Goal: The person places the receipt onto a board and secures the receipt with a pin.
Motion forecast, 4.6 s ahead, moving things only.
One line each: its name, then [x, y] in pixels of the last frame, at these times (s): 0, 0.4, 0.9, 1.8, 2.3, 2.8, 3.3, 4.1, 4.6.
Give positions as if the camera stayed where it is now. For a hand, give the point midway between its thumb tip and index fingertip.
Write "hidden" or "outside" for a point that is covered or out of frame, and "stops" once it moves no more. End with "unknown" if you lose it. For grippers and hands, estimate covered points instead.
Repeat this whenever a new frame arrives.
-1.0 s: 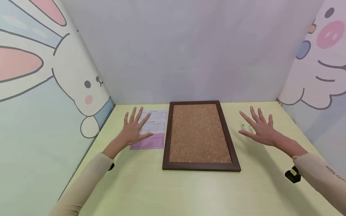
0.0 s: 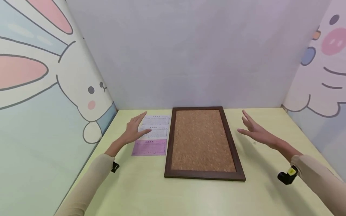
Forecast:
white paper receipt: [156, 121] [156, 121] [156, 121] [156, 121] [157, 119] [156, 118] [155, 119] [153, 114] [167, 113]
left hand: [147, 122] [146, 119] [143, 117] [145, 118] [146, 120] [146, 120] [142, 118] [138, 115] [150, 112]
right hand: [244, 120] [243, 126] [237, 139] [234, 141] [233, 141] [233, 141] [233, 141] [230, 133] [222, 125]

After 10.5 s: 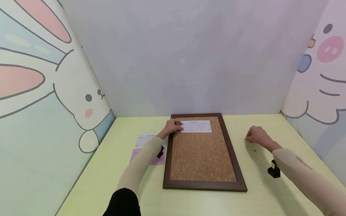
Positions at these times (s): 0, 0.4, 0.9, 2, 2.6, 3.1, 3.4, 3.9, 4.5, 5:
small metal thumbtack: [247, 139] [246, 138] [218, 130] [207, 129] [208, 121] stops
right hand: [250, 141] [249, 140] [220, 130] [209, 129] [210, 122] stops

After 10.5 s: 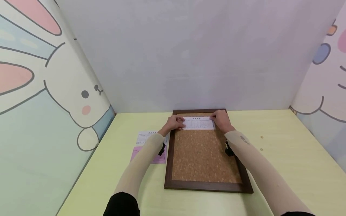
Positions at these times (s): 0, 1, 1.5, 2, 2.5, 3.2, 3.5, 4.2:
left hand: [185, 124] [185, 125] [185, 125] [185, 124] [185, 125] [166, 124] [151, 126] [134, 138]
right hand: [212, 118] [213, 119] [212, 119] [212, 119] [213, 120] [222, 127] [224, 130] [216, 134]

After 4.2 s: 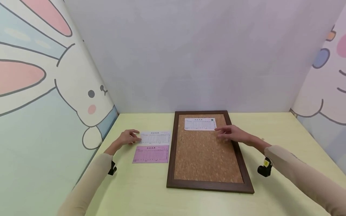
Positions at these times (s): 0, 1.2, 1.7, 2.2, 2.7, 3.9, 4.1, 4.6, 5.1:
white paper receipt: [154, 137] [154, 136] [147, 134] [147, 133] [155, 134] [186, 140] [192, 139] [199, 142] [202, 144]
left hand: [138, 138] [138, 139] [130, 137] [129, 138] [134, 137] [168, 142] [174, 142] [182, 141] [184, 141]
right hand: [218, 134] [192, 140] [186, 141] [165, 138] [167, 135] [203, 140] [210, 140] [218, 141] [220, 141]

